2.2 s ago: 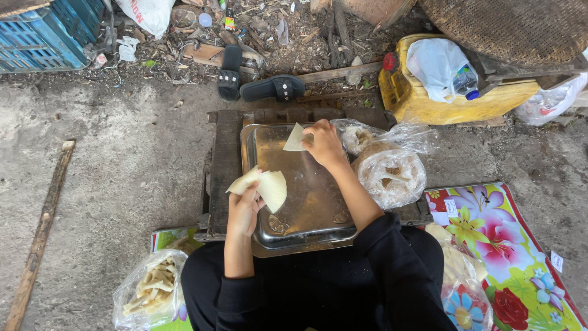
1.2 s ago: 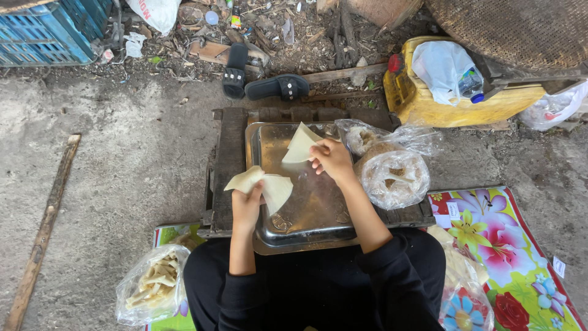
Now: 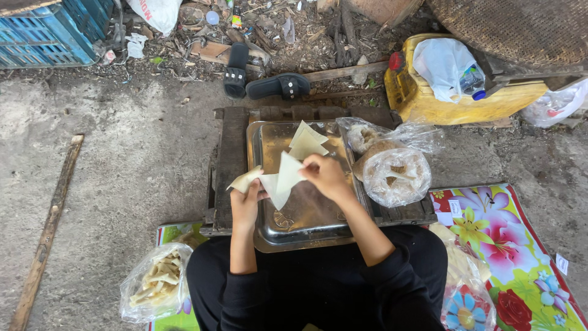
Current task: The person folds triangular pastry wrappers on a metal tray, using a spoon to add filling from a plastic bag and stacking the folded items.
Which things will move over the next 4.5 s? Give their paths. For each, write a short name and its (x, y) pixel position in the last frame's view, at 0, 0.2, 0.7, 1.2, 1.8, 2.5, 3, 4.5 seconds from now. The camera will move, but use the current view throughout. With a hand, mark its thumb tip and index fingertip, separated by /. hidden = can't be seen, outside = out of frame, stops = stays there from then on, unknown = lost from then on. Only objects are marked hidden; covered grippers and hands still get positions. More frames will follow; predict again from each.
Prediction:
triangular pastry wrapper: (289, 173) (302, 159) stops
triangular pastry wrapper: hidden (277, 189) (277, 190) (277, 199) (304, 173) stops
triangular pastry wrapper: hidden hidden hidden hidden hidden hidden (290, 195) (302, 190)
thin stack of pastry wrappers: (254, 182) (246, 180) (246, 181) (254, 182) (251, 184) (286, 193) (287, 198) (262, 197)
left hand: (256, 179)/(261, 171) (255, 179)/(261, 171) (257, 181)/(262, 173) (265, 183)/(271, 175) (247, 180)/(267, 177) (277, 191)/(282, 194) (279, 191)/(277, 189) (250, 188)/(251, 180)
right hand: (299, 171)/(302, 170) (314, 161)/(320, 155) (316, 161)/(319, 154) (285, 191)/(287, 186) (315, 165)/(316, 160) (298, 190)/(299, 181) (302, 190)/(305, 186) (319, 194)/(321, 187)

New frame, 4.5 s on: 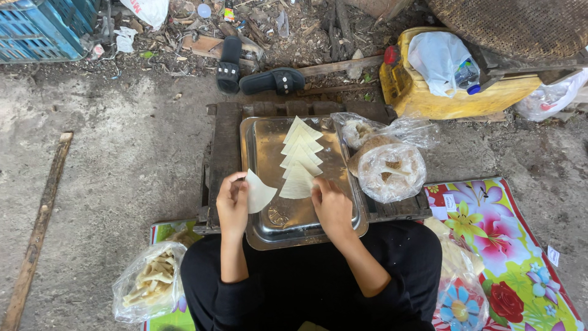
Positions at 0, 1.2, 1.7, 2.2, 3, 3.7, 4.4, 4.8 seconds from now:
thin stack of pastry wrappers: (258, 192) (320, 185) (334, 192) (300, 194) stops
bunch of pastry wrappers: hidden hidden hidden hidden hidden (460, 250) (467, 259) (440, 264)
left hand: (245, 183)/(246, 175) (298, 200)/(297, 190) (301, 193)/(297, 185) (288, 200)/(286, 190) (294, 211)/(292, 204) (315, 213)/(316, 205) (310, 211)/(311, 202) (375, 271)/(379, 241)
right hand: (315, 189)/(316, 182) (336, 190)/(339, 185) (352, 191)/(355, 185) (315, 197)/(318, 192) (447, 276)/(441, 269) (443, 259)/(460, 256) (486, 278)/(479, 272) (454, 273)/(448, 269)

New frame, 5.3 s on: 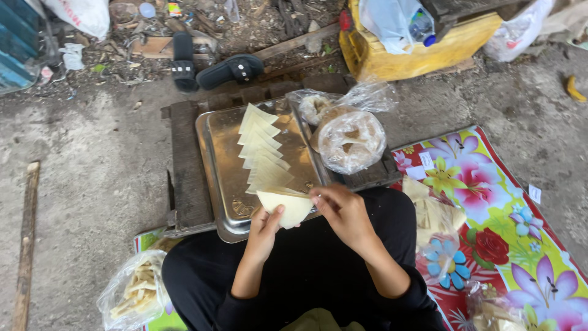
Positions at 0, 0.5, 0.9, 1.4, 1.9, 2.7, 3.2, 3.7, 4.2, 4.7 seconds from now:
bunch of pastry wrappers: (285, 206) (242, 200) (210, 196) (226, 197) (255, 208) (411, 202) (433, 208) (434, 216) stops
triangular pastry wrapper: hidden (257, 192) (264, 191) (267, 186) stops
left hand: (280, 208)/(288, 203) (237, 198)/(243, 192) (208, 195)/(209, 187) (216, 195)/(225, 189) (250, 206)/(256, 200) (263, 203)/(262, 190) (269, 195)/(261, 177) (264, 196)/(257, 173) (268, 196)/(258, 172) (269, 198)/(261, 179)
right hand: (313, 202)/(312, 187) (272, 191)/(276, 187) (279, 193)/(282, 190) (279, 193)/(281, 182) (265, 207)/(268, 197) (419, 203)/(429, 198) (438, 205)/(447, 197) (318, 103)/(315, 104) (321, 97)/(315, 97) (290, 172)/(265, 172)

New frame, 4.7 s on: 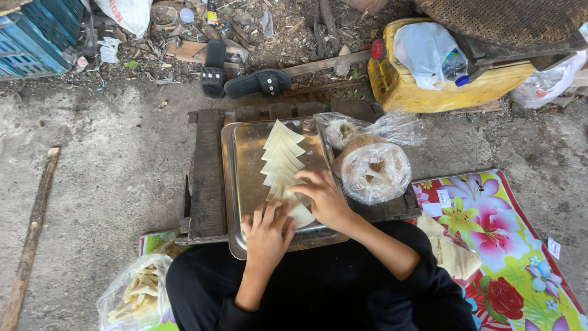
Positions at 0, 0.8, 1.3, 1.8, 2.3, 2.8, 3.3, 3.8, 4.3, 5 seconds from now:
left hand: (294, 222)/(288, 201) (292, 220)/(281, 199) (285, 215)/(277, 195) (288, 212)/(278, 192) stops
right hand: (317, 197)/(292, 194) (323, 189)/(300, 174) (318, 195)/(297, 193) (317, 192)/(294, 171) (314, 201)/(282, 185) (315, 183)/(284, 172) (317, 173)/(282, 164) (320, 164)/(281, 155) (317, 155)/(280, 141) (309, 134)/(280, 123)

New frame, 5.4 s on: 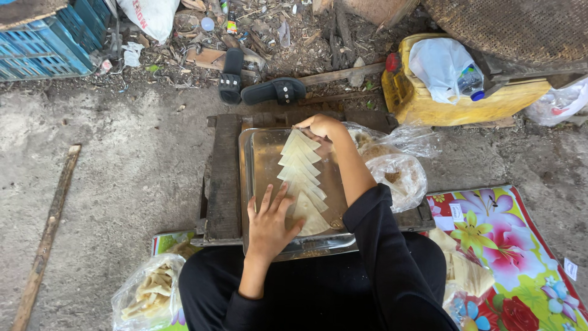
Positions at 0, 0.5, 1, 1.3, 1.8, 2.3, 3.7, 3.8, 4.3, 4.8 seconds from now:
left hand: (303, 220)/(291, 201) (306, 220)/(289, 189) (306, 221)/(296, 195) (306, 220)/(297, 197) (306, 221)/(295, 193) (306, 221)/(296, 197) (307, 221)/(297, 198) (306, 222)/(296, 197) (306, 220)/(296, 197) (307, 222)/(292, 193)
right hand: (314, 132)/(296, 127) (322, 227)/(310, 209) (319, 234)/(309, 217) (317, 217)/(306, 207) (309, 188)/(298, 185) (309, 161)/(298, 172) (307, 167)/(298, 162) (308, 158)/(297, 156) (309, 137)/(298, 143) (312, 143)/(299, 145)

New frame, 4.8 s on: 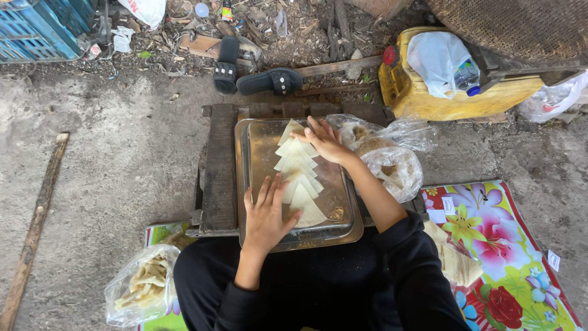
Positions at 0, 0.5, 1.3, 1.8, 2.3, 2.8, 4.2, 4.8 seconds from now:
white plastic spoon: hidden hidden hidden hidden hidden (397, 185) (409, 187) (328, 220)
left hand: (301, 211)/(286, 182) (302, 213)/(288, 182) (295, 161)/(287, 140) (290, 156)/(290, 137) (293, 157)/(290, 155) (277, 177)/(275, 170) (298, 228)/(292, 219) (299, 226)/(295, 219)
right hand: (307, 132)/(294, 134) (303, 133)/(292, 134) (302, 123)/(291, 127) (308, 96)/(301, 101) (355, 173)/(353, 160) (406, 197)/(412, 188) (437, 201)/(431, 198) (354, 229)/(351, 225)

